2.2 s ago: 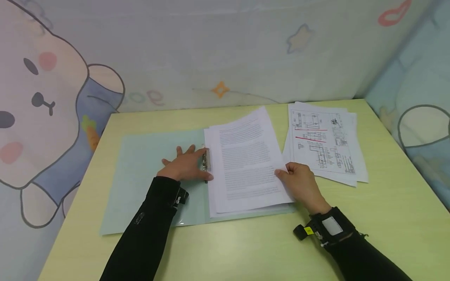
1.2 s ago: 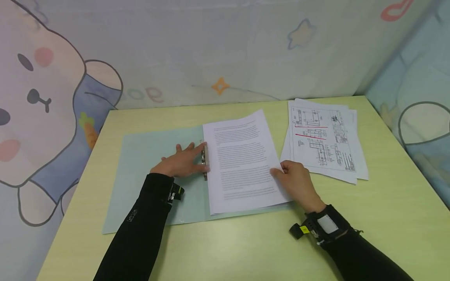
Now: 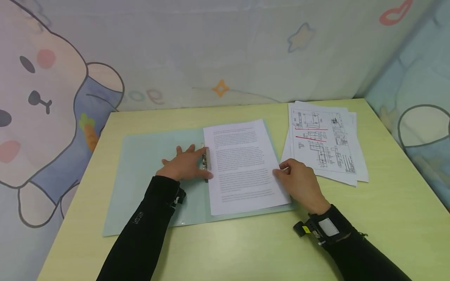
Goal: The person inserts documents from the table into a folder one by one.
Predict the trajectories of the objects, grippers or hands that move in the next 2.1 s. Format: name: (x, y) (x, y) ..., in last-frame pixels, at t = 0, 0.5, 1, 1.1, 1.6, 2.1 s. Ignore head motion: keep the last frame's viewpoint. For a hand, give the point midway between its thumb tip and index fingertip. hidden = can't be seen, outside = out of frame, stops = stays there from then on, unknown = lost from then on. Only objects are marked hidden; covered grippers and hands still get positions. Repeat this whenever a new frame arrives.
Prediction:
right hand: (279, 168) (281, 171) (300, 160) (305, 157) (312, 153) unknown

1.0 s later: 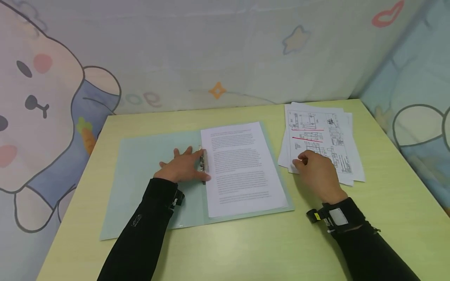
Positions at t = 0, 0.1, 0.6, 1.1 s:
right hand: (297, 160) (301, 158) (308, 153) unknown

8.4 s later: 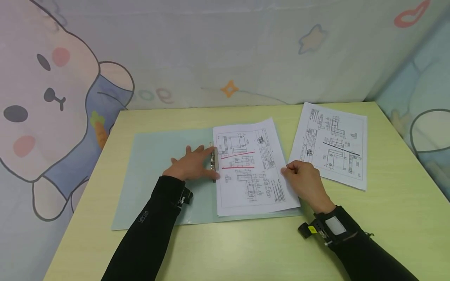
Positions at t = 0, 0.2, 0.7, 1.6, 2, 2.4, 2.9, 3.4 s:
right hand: (285, 169) (285, 170) (285, 171) (299, 163) (309, 163) (314, 167) (334, 156) unknown

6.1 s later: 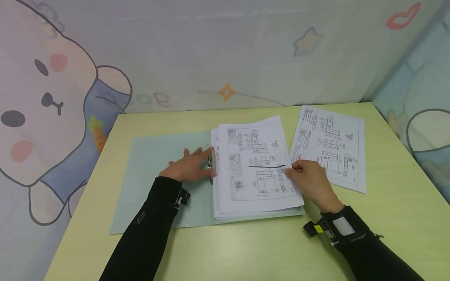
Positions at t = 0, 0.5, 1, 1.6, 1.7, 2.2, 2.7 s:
drawing sheet with a black line: (257, 165) (252, 167) (251, 168) (251, 169) stops

